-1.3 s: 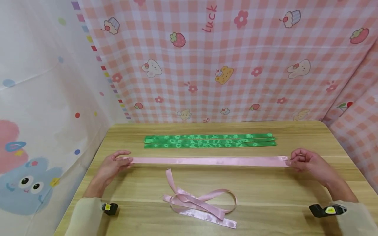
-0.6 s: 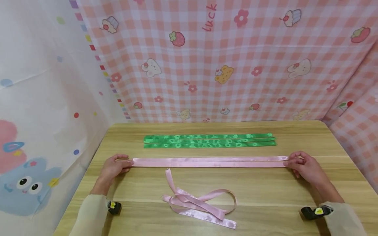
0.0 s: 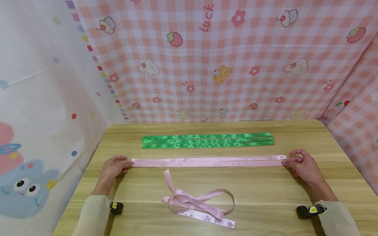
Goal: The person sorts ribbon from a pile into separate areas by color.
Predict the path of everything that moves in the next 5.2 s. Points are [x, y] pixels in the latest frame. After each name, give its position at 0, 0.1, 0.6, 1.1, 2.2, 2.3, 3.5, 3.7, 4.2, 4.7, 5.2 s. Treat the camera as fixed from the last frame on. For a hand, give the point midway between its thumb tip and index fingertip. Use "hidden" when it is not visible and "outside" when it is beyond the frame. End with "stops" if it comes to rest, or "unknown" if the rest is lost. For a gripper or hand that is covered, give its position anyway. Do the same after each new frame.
pink satin ribbon: [207, 195] [207, 195] [207, 195] [207, 195] [207, 195] [208, 195] [208, 182] [206, 177] [206, 170] stops
left hand: [132, 158] [132, 158] [132, 158] [131, 157] [193, 184] [196, 185] [196, 175] [187, 171] [170, 163] [158, 166] [147, 164]
right hand: [281, 156] [281, 155] [281, 154] [282, 153] [217, 183] [215, 185] [217, 177] [224, 173] [241, 163] [251, 161] [262, 161]

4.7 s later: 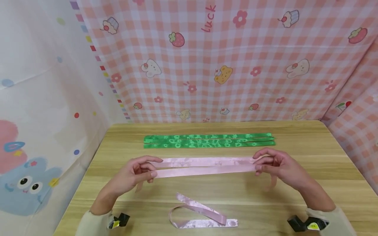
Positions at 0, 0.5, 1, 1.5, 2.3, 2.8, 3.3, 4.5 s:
left hand: [159, 165] [148, 163] [141, 161] [135, 159] [132, 160] [132, 161] [133, 161] [141, 158]
right hand: [252, 161] [263, 161] [274, 162] [280, 162] [280, 161] [281, 159] [282, 158] [275, 157]

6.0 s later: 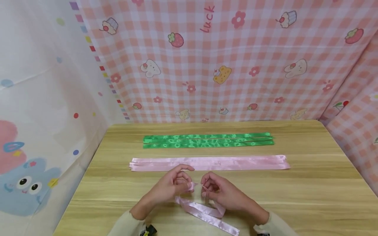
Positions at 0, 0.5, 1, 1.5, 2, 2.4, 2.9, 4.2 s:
pink satin ribbon: [198, 194] [201, 179] [202, 176] [204, 173] [206, 172] [210, 172] stops
left hand: [191, 175] [187, 172] [179, 167] [166, 162] [161, 162] [153, 162] [143, 164] [133, 166]
right hand: [201, 186] [214, 173] [222, 170] [238, 169] [253, 167] [271, 168] [278, 168] [284, 167]

